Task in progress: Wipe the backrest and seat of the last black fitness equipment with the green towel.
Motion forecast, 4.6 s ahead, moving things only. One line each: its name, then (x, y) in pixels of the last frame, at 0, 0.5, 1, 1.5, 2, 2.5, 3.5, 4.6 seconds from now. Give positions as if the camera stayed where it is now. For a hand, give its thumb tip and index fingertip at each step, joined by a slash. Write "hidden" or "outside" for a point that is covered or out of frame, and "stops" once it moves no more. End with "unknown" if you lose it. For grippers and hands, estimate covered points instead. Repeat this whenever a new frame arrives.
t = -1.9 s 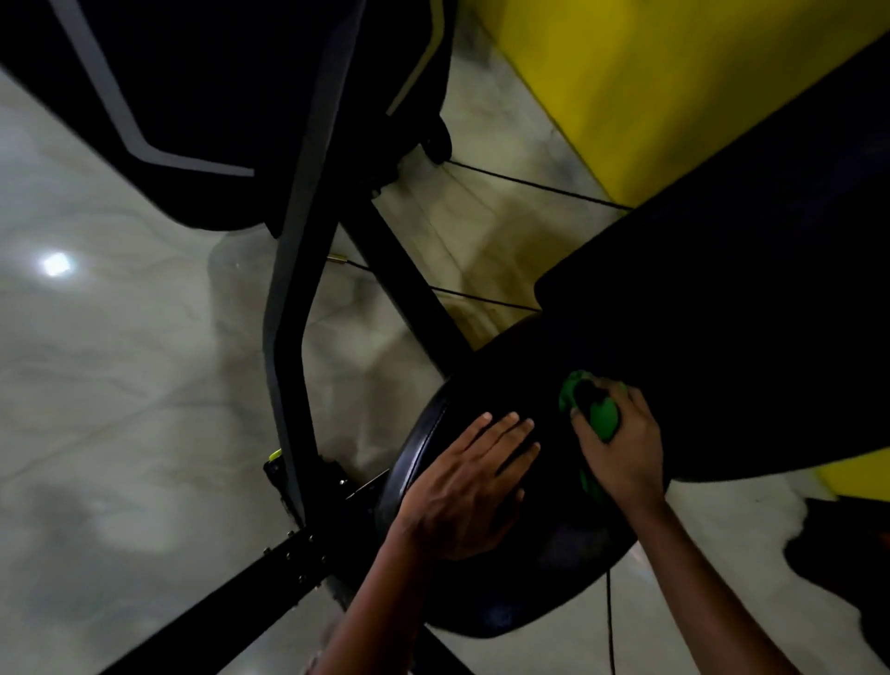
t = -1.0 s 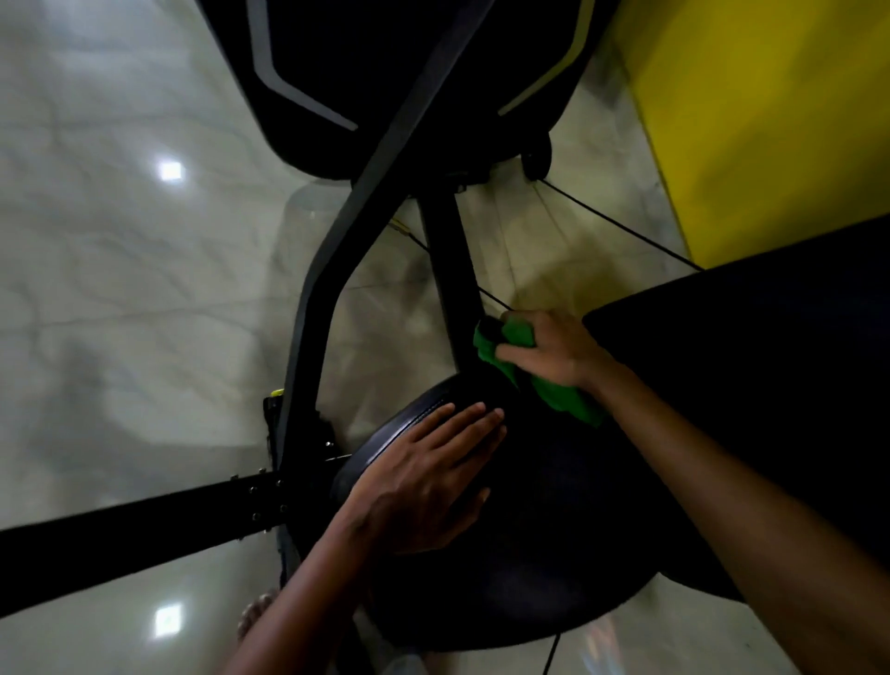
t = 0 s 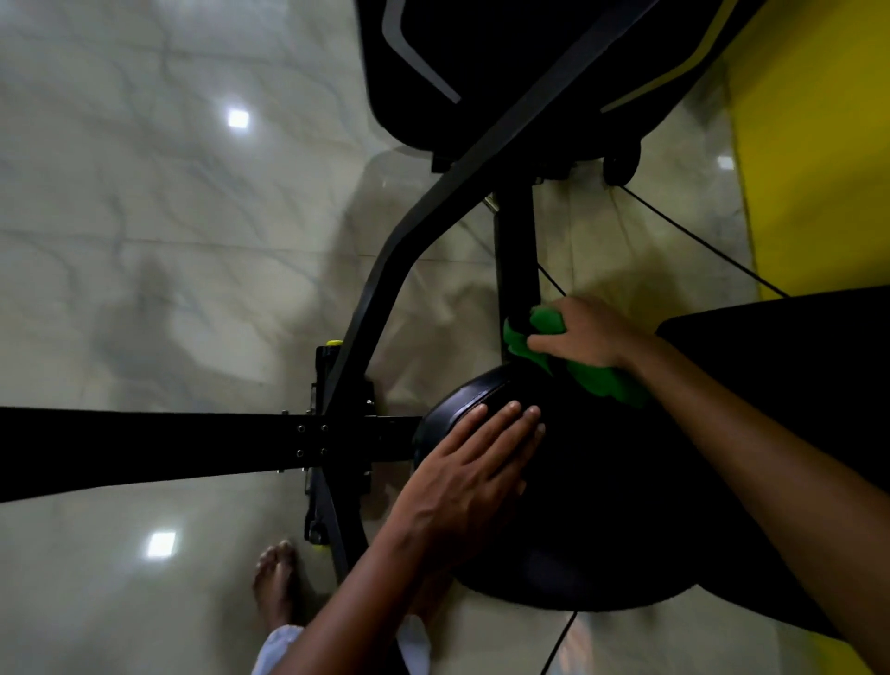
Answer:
green towel with black trim: (570, 359) (547, 355) (617, 457) (563, 503) (496, 422) (489, 432) (468, 537) (508, 584)
left hand: (518, 478)/(532, 424) (495, 505)/(509, 448) (481, 436)/(502, 409) (568, 373)/(611, 376) (575, 371)/(617, 381) (575, 376)/(619, 380) (530, 416)/(578, 403) (530, 474)/(573, 451)
right hand: (523, 339)/(533, 333) (496, 340)/(512, 320) (593, 442)/(610, 406) (475, 509)/(508, 445) (388, 444)/(426, 408) (387, 449)/(418, 416) (400, 546)/(400, 509) (567, 605)/(570, 611)

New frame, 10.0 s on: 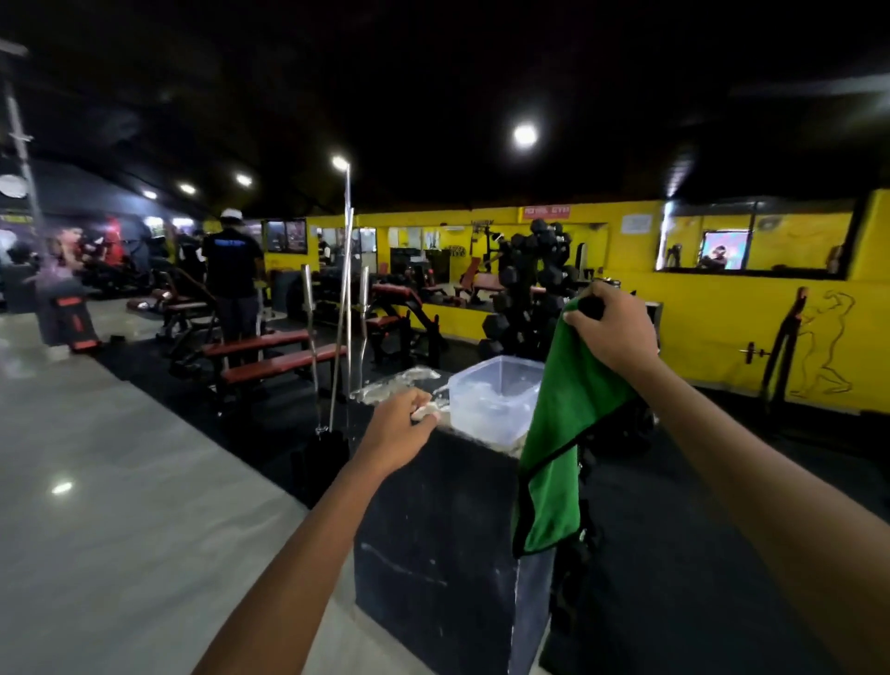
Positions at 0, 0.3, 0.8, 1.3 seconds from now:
green towel with black trim: (563, 418) (526, 333) (503, 325) (497, 376)
left hand: (437, 406)/(433, 393) (458, 359)/(455, 350) (469, 339)/(467, 334) (486, 336)/(486, 333)
right hand: (564, 306)/(572, 301) (536, 245)/(542, 238) (511, 264)/(516, 259) (502, 341)/(507, 342)

